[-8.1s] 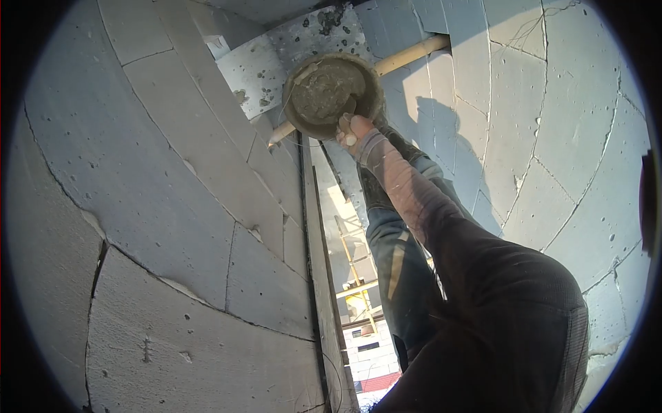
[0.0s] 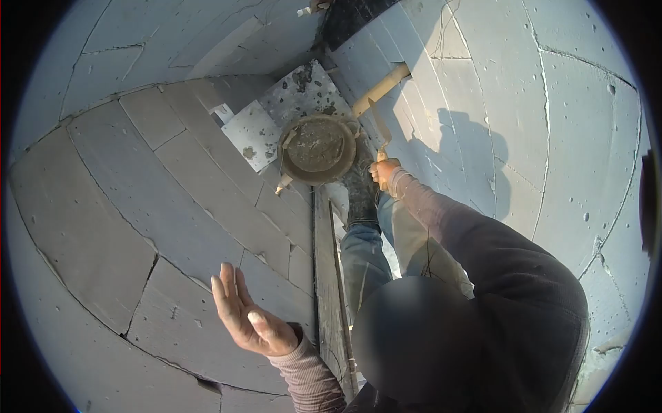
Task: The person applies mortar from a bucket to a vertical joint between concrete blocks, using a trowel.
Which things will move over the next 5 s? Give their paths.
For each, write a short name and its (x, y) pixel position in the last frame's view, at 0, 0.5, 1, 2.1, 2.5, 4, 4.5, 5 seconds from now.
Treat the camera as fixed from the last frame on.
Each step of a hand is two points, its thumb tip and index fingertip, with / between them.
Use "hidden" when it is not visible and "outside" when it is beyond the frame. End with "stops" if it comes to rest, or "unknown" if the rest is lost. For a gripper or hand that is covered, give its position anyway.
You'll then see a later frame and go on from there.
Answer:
mortar bucket with wire handle: (318, 150) (318, 141) (356, 200) hidden hidden hidden hidden hidden
trowel with wooden handle: (382, 134) (351, 170) (393, 157) hidden hidden hidden hidden hidden
left hand: (270, 261)/(236, 238) (299, 138)/(282, 122) (292, 203)/(287, 218) unknown
right hand: (368, 168)/(371, 170) (338, 169)/(340, 168) (396, 189)/(395, 184) unknown

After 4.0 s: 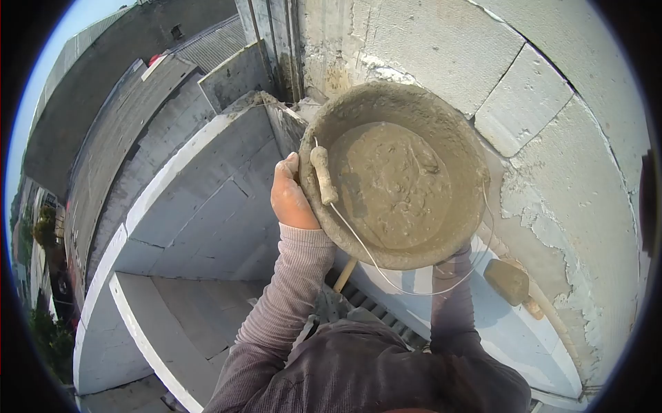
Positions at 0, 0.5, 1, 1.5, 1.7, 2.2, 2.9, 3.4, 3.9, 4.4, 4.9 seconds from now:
mortar bucket with wire handle: (395, 176) (390, 163) (289, 142) (253, 83) (261, 71) (269, 74) (267, 87) (266, 76) (261, 73) (263, 72) (268, 60)
left hand: (287, 154)/(305, 149) (349, 200)/(346, 147) (201, 152)/(204, 114) (201, 42)/(229, 51) (219, 28)/(238, 41) (227, 25)/(236, 39) (217, 48)/(218, 62) (203, 113)/(194, 126) (241, 111)/(237, 113) (235, 104)/(236, 102) (240, 84)/(219, 81)
right hand: (449, 207)/(441, 181) (434, 206)/(430, 171) (343, 152)/(358, 108) (274, 33)/(301, 52) (292, 20)/(300, 50) (309, 27)/(307, 47) (301, 32)/(317, 59) (307, 29)/(308, 54) (296, 33)/(333, 10) (287, 20)/(306, 25) (323, 30)/(332, 42)

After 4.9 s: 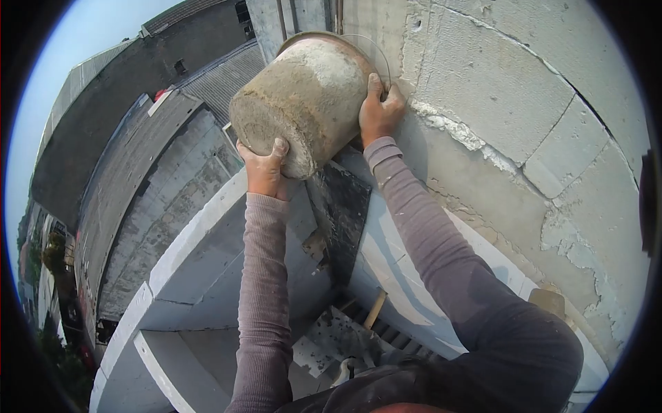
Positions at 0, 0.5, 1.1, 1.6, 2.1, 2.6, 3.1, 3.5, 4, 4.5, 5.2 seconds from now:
mortar bucket with wire handle: (303, 105) (310, 110) (310, 107) (306, 118) (269, 251) (338, 314) (359, 330) (357, 331) (347, 329) (340, 324) (354, 334)
trowel with wooden handle: (548, 304) (548, 304) (548, 304) (548, 304) (548, 304) (548, 304) (548, 304) (548, 304) (549, 308) (521, 316) (364, 308)
left hand: (281, 136)/(249, 130) (303, 151)/(244, 130) (311, 168)/(235, 122) (301, 181)/(236, 144) (290, 286)/(292, 264) (298, 348)/(328, 343) (329, 343)/(341, 347) (327, 363)/(330, 355) (324, 344)/(318, 332) (318, 342)/(309, 331) (334, 346)/(328, 338)
right hand: (370, 74)/(377, 85) (380, 96)/(382, 102) (377, 110)/(374, 117) (372, 112)/(372, 121) (307, 187)/(325, 206) (329, 325)/(338, 335) (371, 365)/(372, 363) (370, 363)/(369, 361) (563, 320)/(571, 304) (533, 326)/(535, 314) (360, 316)/(358, 311)

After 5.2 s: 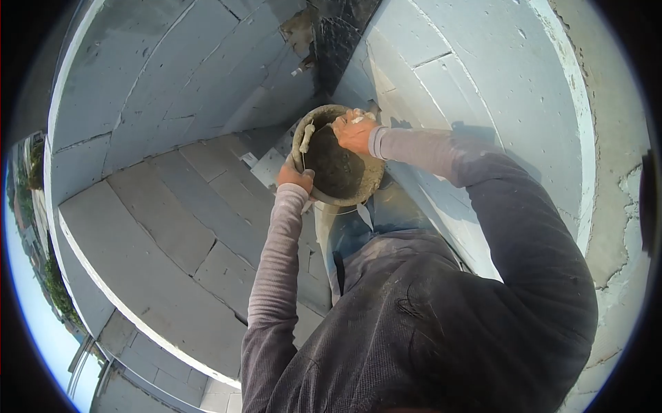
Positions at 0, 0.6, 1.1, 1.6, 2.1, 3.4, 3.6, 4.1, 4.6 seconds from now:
mortar bucket with wire handle: (337, 157) (352, 164) (345, 160) (343, 150) (345, 153) (357, 137) (360, 141) (347, 156) (346, 152)
trowel with wooden handle: (357, 121) (364, 130) (355, 164) (348, 132) (360, 140) (362, 107) (369, 118) (360, 163) (356, 162)
left hand: (306, 172)/(298, 157) (319, 174)/(315, 152) (311, 170)/(304, 147) (311, 166)/(305, 148) (316, 177)/(307, 150) (327, 166)/(314, 145) (332, 168)/(321, 147) (315, 195)/(306, 176) (320, 186)/(310, 166)
right hand: (351, 130)/(349, 122) (385, 143)/(381, 140) (394, 157)/(392, 154) (377, 141)/(374, 139) (401, 153)/(399, 149) (392, 127)/(390, 118) (399, 142)/(398, 137) (400, 180)/(398, 174) (386, 176)/(388, 173)

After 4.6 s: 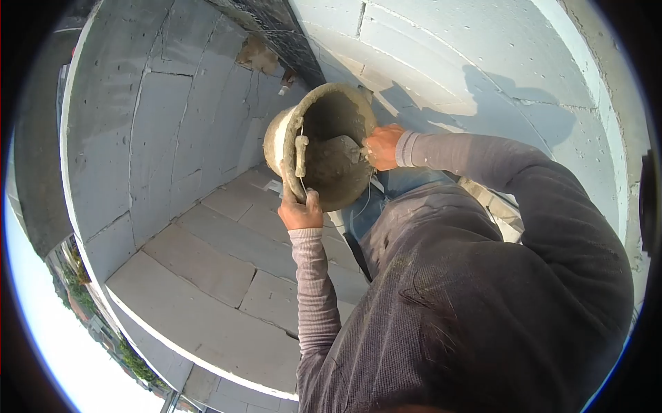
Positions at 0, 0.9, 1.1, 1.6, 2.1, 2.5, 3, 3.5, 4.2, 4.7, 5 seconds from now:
mortar bucket with wire handle: (322, 148) (301, 169) (289, 171) (280, 174) (276, 187) (255, 190) (237, 161) (259, 177) (290, 174) (297, 171) (304, 175)
trowel with wooden handle: (346, 152) (316, 192) (296, 189) (117, 129) hidden (115, 79) (236, 131) (261, 179) (290, 148) (294, 165) (293, 145)
left hand: (309, 189)/(294, 174) (286, 209)/(273, 193) (266, 218)/(258, 205) (276, 219)/(272, 212) (273, 227)/(267, 220) (256, 233)/(249, 224) (222, 216)/(219, 203) (237, 221)/(235, 206) (270, 215)/(257, 198) (277, 217)/(266, 202) (273, 216)/(264, 202)
right hand: (378, 153)/(380, 149) (345, 199)/(352, 191) (336, 190)/(342, 182) (171, 121)/(201, 97) unknown

